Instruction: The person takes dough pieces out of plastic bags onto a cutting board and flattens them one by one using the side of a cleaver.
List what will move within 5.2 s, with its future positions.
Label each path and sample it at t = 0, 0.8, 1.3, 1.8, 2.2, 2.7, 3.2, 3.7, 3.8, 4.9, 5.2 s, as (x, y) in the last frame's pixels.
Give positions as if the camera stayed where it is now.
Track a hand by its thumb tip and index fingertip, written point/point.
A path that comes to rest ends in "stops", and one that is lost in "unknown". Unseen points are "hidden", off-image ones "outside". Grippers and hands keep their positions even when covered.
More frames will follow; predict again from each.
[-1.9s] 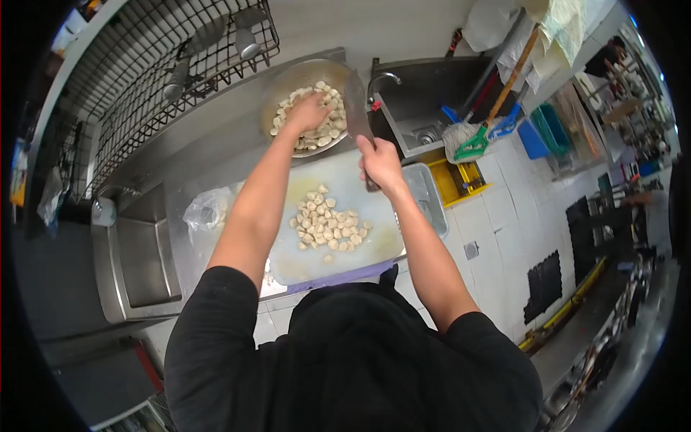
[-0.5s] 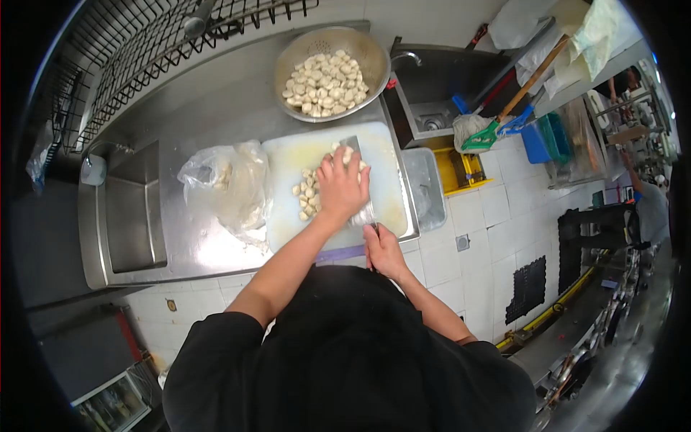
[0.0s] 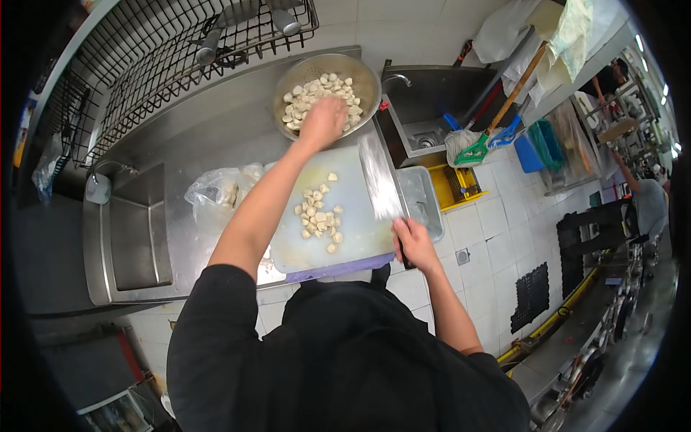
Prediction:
steel cleaver with dark handle: (383, 191) (343, 242) (346, 210) (375, 225) (348, 239) (338, 203) (365, 215) (352, 198) (350, 198) (369, 210) (373, 213)
large clear plastic carrier bag: (219, 198) (219, 198) (219, 198) (219, 198) (219, 198) (219, 198) (219, 198) (231, 218) (233, 213) (227, 217) (227, 217)
small clear plastic dough bag: hidden hidden hidden hidden hidden hidden hidden hidden (244, 189) (321, 181) (334, 219)
bunch of cut dough pieces: (320, 216) (312, 212) (321, 166) (316, 221) (323, 219) (316, 144) hidden hidden hidden hidden hidden
bunch of round dough balls: hidden hidden hidden hidden hidden hidden hidden hidden hidden (321, 184) (336, 220)
left hand: (349, 120)/(344, 112) (341, 221)/(330, 205) (338, 167)/(336, 157) (335, 159)/(329, 157) (341, 227)/(328, 209) (325, 151)/(319, 136) (258, 133)/(250, 133) (227, 203)/(213, 188) (234, 199)/(215, 181) (315, 193)/(308, 180) (317, 224)/(312, 231)
right hand: (395, 220)/(392, 233) (350, 260)/(355, 269) (352, 230)/(357, 242) (388, 247)/(390, 259) (360, 262)/(365, 272) (341, 219)/(348, 232) (380, 237)/(389, 239) (367, 222)/(380, 222) (365, 221)/(379, 222) (380, 232)/(392, 235) (386, 237)/(396, 242)

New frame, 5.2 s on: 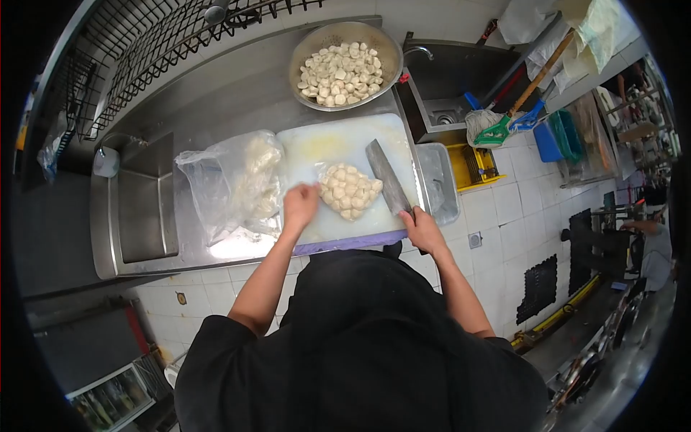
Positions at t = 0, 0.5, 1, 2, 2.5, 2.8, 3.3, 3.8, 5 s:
steel cleaver with dark handle: (390, 186) (407, 177) (345, 188) (340, 196) (373, 225) (355, 209) (369, 218) (395, 156) hidden
small clear plastic dough bag: (348, 190) (351, 169) (353, 185) (377, 197) (377, 201) (363, 185) (354, 174) (354, 172) (359, 159)
bunch of round dough balls: (350, 191) (355, 173) (358, 183) (384, 193) (384, 196) (370, 180) (360, 169) (358, 169) (336, 180)
left hand: (330, 195)/(324, 202) (333, 146)/(332, 154) (316, 189)/(317, 195) (340, 207)/(330, 211) (334, 210)/(331, 206) (322, 191)/(319, 188) (306, 183)/(306, 181) (341, 152)/(338, 143) (347, 135)/(349, 139)
right hand: (402, 213)/(412, 219) (410, 207)/(413, 219) (363, 216)/(374, 223) (362, 220)/(375, 219) (396, 256)/(411, 254) (376, 240)/(390, 239) (395, 248)/(407, 245) (410, 181)/(421, 177) (371, 157)/(378, 149)

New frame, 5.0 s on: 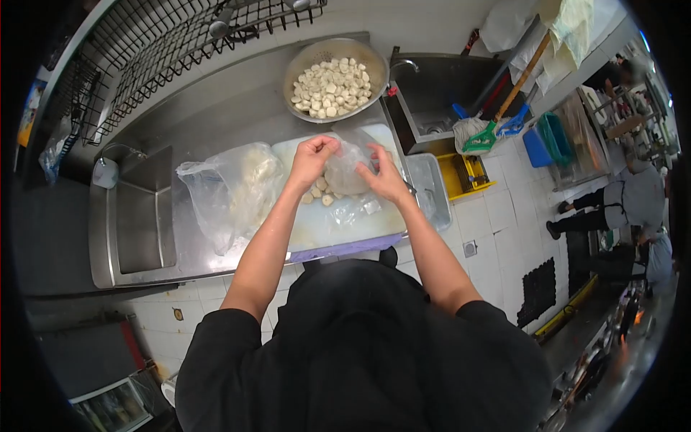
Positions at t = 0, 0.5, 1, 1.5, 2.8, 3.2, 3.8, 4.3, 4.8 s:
steel cleaver with dark handle: hidden hidden (371, 145) (371, 145) (375, 185) (372, 179) stops
small clear plastic dough bag: (350, 165) (379, 155) (405, 154) (420, 172) hidden hidden hidden hidden hidden
bunch of round dough balls: (329, 188) (337, 183) (337, 183) (337, 183) (343, 179) (338, 178) stops
left hand: (338, 142)/(340, 146) (324, 150)/(313, 136) (295, 121)/(286, 114) (301, 133)/(296, 124) (347, 172)/(342, 152) (346, 166)/(338, 143) (349, 164)/(349, 149) (352, 174)/(351, 163) (358, 197)/(355, 171)
right hand: (361, 163)/(368, 156) (390, 162)/(380, 161) (419, 159)/(402, 155) (430, 162)/(435, 160) (386, 212)/(396, 222) (385, 208)/(393, 215) (383, 211)/(391, 218) (380, 211)/(387, 219) (376, 211)/(384, 219)

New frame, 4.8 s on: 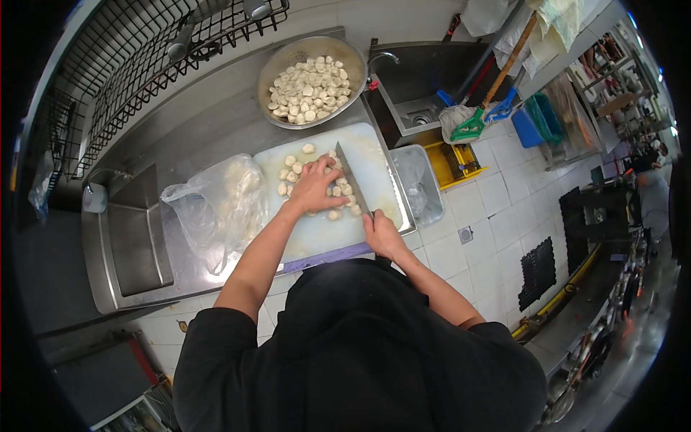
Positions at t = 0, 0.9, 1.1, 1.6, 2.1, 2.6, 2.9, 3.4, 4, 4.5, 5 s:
steel cleaver with dark handle: (355, 187) (359, 186) (357, 184) (360, 189) (358, 189) (357, 188) (358, 187) (353, 187) (345, 179) (339, 174) (337, 172)
left hand: (345, 203)/(340, 176) (334, 179)/(333, 164) (334, 177)/(336, 161) (335, 174)/(331, 161) (341, 208)/(343, 183) (345, 205)/(345, 189) stops
right hand: (364, 215)/(373, 222) (370, 215)/(379, 221) (371, 215)/(380, 218) (369, 218)/(377, 223) (365, 218)/(373, 225) (366, 217)/(375, 223) (369, 217)/(378, 223) (366, 220)/(374, 226) (356, 206)/(367, 211) (350, 205)/(361, 210) (348, 206)/(359, 209)

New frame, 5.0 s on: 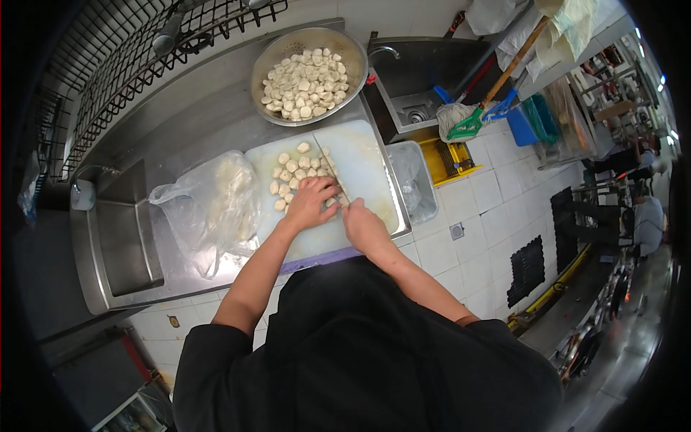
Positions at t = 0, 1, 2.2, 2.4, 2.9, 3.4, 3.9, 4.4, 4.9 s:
steel cleaver with dark handle: (336, 176) (337, 180) (338, 182) (337, 183) (340, 184) (354, 173) (363, 212) (362, 205) (369, 197)
left hand: (338, 206)/(338, 192) (338, 218)/(339, 207) (343, 215)/(340, 206) (344, 213)/(341, 205) (342, 212)/(341, 204) (352, 197)/(349, 189) (326, 165)/(326, 155) (329, 161)/(330, 155) (332, 177)/(338, 160)
right hand: (345, 209)/(356, 212) (349, 211)/(360, 213) (349, 215)/(361, 215) (352, 218)/(363, 218) (352, 214)/(364, 214) (367, 206)/(377, 209) (380, 242)/(388, 245) (381, 234)/(389, 235) (382, 230)/(390, 232)

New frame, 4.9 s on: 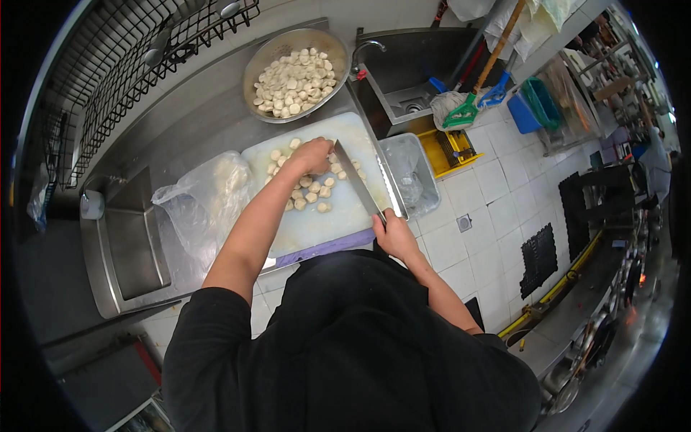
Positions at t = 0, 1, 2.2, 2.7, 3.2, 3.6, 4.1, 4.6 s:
steel cleaver with dark handle: (360, 186) (355, 196) (348, 166) (349, 193) (347, 186) (345, 180) (342, 181) (337, 179)
left hand: (324, 169)/(329, 153) (329, 186)/(324, 171) (337, 171)/(333, 162) (314, 144)/(317, 138) (317, 159)/(317, 153) (306, 148)/(302, 140) (318, 171)/(314, 155) (315, 172)/(313, 158)
right hand: (374, 217)/(384, 220) (372, 228)/(382, 230) (363, 198)/(374, 202) (364, 220)/(374, 225) (359, 214)/(370, 220) (360, 210)/(371, 215) (357, 209)/(369, 212) (355, 208)/(367, 211)

